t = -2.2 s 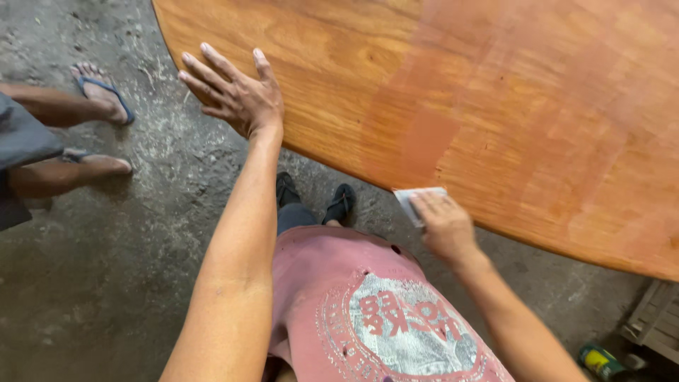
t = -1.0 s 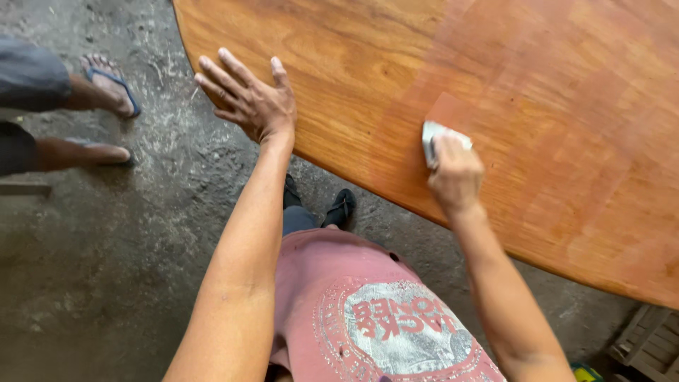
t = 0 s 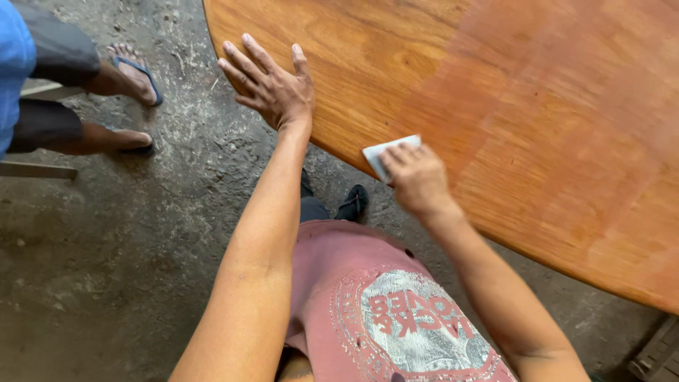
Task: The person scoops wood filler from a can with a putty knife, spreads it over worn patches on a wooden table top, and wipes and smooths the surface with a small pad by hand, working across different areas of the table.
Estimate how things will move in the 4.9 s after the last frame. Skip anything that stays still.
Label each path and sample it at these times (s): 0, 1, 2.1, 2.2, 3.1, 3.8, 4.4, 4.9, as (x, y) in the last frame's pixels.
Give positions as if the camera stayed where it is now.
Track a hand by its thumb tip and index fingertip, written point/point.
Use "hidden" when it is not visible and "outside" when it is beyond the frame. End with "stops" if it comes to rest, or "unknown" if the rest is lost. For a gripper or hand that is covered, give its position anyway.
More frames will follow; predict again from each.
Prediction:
square metal scraper: (388, 156) (468, 145) (458, 219) (454, 221) (424, 242) (415, 248) (446, 264) (536, 288)
yellow can of wood filler: hidden hidden outside outside outside outside (502, 51) (546, 143)
narrow metal putty knife: hidden hidden outside outside outside outside (493, 68) (535, 153)
left hand: (294, 46)/(241, 33) (291, 44)/(236, 31) (310, 92)/(281, 48) (302, 100)/(284, 60) outside outside (491, 92)/(502, 31) (529, 157)/(544, 121)
right hand: (399, 179)/(393, 163) (481, 157)/(460, 137) (458, 227)/(467, 217) (451, 227)/(462, 217) (419, 251)/(434, 246) (411, 257)/(426, 254) (446, 273)/(457, 272) (544, 297)/(553, 296)

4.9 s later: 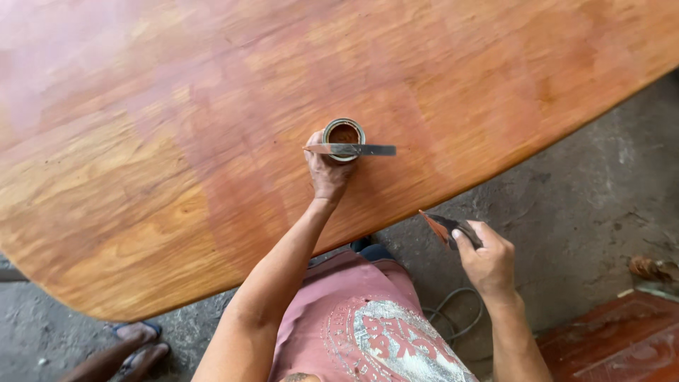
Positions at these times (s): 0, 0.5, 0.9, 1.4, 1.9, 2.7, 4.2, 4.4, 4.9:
square metal scraper: (448, 229) (357, 218) (276, 215) (290, 209) (292, 202) (294, 173) (328, 134) (302, 149) (285, 213)
narrow metal putty knife: (350, 150) (357, 153) (356, 149) (375, 123) (354, 133) (378, 139) (376, 154) (382, 137) (363, 132)
left hand: (356, 150)/(332, 129) (349, 229)/(347, 208) (261, 223)/(271, 226) (279, 216)/(285, 217) (285, 209)/(287, 208) (287, 184)/(289, 184) (313, 151)/(316, 147) (287, 168)/(287, 163) (261, 212)/(270, 213)
right hand: (458, 230)/(464, 221) (362, 216)/(356, 209) (376, 151)/(385, 128) (402, 113)/(393, 114) (367, 123)/(370, 124) (397, 137)/(397, 134) (402, 164)/(396, 149) (396, 146)/(387, 130) (344, 149)/(335, 130)

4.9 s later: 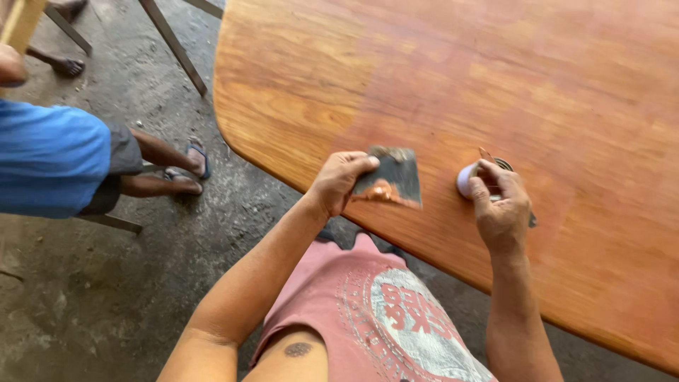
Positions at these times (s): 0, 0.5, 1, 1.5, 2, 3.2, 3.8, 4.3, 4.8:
square metal scraper: (388, 177) (345, 172) (311, 61) (300, 12) (297, 17) (271, 133) (263, 69) (274, 56) (284, 60)
left hand: (376, 159)/(379, 166) (339, 153)/(337, 155) (258, 74)/(248, 81) (266, 74)/(257, 84) (270, 79)/(261, 86) (216, 142)/(217, 140) (209, 166)/(209, 161) (195, 157)/(194, 153) (201, 162)/(200, 157)
right hand: (474, 180)/(483, 162) (350, 172)/(349, 159) (309, 55)/(316, 49) (295, 20)/(293, 16) (301, 17)/(294, 13) (282, 128)/(267, 125) (257, 80)/(260, 75) (279, 56)/(275, 59) (282, 55)/(276, 58)

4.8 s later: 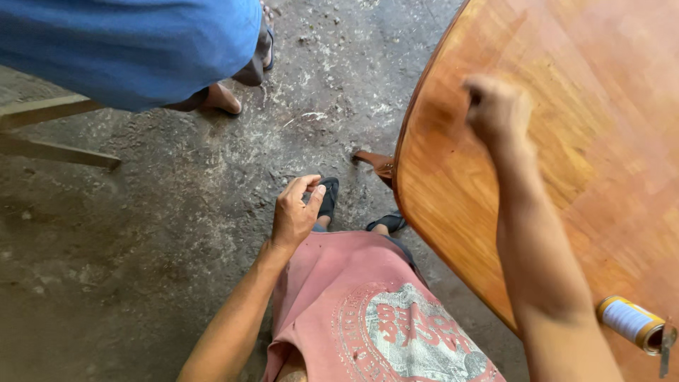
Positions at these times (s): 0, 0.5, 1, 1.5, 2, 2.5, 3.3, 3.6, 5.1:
square metal scraper: (473, 95) (438, 150) (435, 168) (413, 159) (436, 125) outside (446, 101) outside (420, 217)
left hand: (321, 188)/(316, 177) (309, 193)/(305, 184) (318, 197)/(314, 187) (306, 199)/(302, 190) (304, 191)/(299, 183) (290, 204)/(284, 196) (293, 197)/(286, 189) (299, 202)/(292, 193) (300, 189)/(295, 180)
right hand: (474, 88)/(462, 85) (446, 142)/(426, 139) (440, 163)/(431, 162) (428, 156)/(412, 153) (454, 119)/(439, 110) outside/(488, 1) (475, 75)/(465, 67) outside (420, 231)/(415, 212)

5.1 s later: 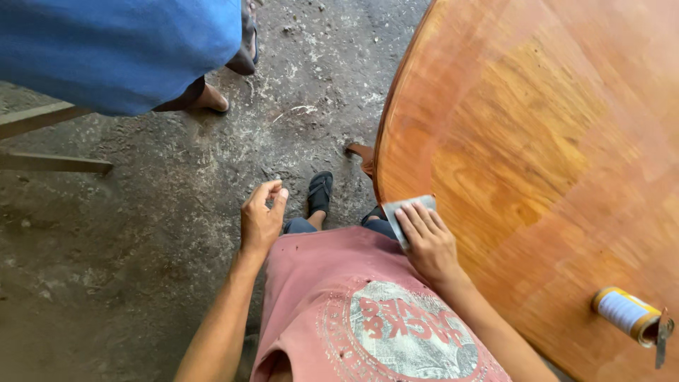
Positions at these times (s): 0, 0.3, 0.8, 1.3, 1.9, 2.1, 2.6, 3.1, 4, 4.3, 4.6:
square metal scraper: (407, 215) (445, 129) (413, 214) (436, 196) (435, 242) (417, 187) (409, 180) (412, 168) (436, 240) (462, 217) (460, 265)
left hand: (285, 191)/(279, 181) (301, 189)/(297, 178) (307, 199)/(304, 188) (297, 194)/(295, 185) (322, 214)/(319, 205) (352, 234)/(348, 223) (359, 238)/(353, 226) (347, 233)/(347, 224) (371, 212)/(371, 203) (370, 209)/(370, 200) (368, 203)/(374, 197)
right hand: (408, 229)/(401, 211) (455, 136)/(437, 122) (421, 221)/(411, 206) (454, 201)/(425, 187) (444, 250)/(428, 238) (435, 201)/(421, 191) (427, 194)/(410, 181) (432, 169)/(410, 166) (444, 256)/(428, 242) (475, 230)/(462, 219) (462, 277)/(450, 263)

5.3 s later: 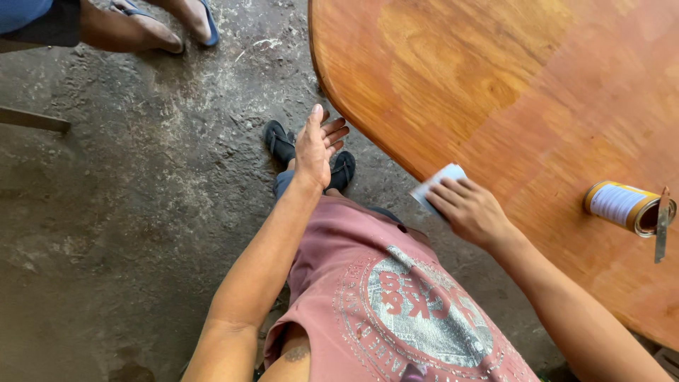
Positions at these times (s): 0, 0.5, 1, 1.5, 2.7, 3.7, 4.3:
square metal scraper: (438, 187) (397, 137) (499, 140) (466, 131) (435, 132) (498, 42) (497, 32)
left hand: (314, 109)/(328, 112) (312, 103)/(337, 104) (309, 110)/(323, 112) (304, 135)/(300, 128) (414, 36)/(416, 1) (419, 49)/(416, 33) (433, 45)/(428, 33)
right hand: (442, 205)/(428, 189) (401, 163)/(390, 144) (513, 150)/(496, 136) (463, 139)/(466, 118) (457, 140)/(449, 116) (524, 40)/(510, 20) (514, 29)/(507, 14)

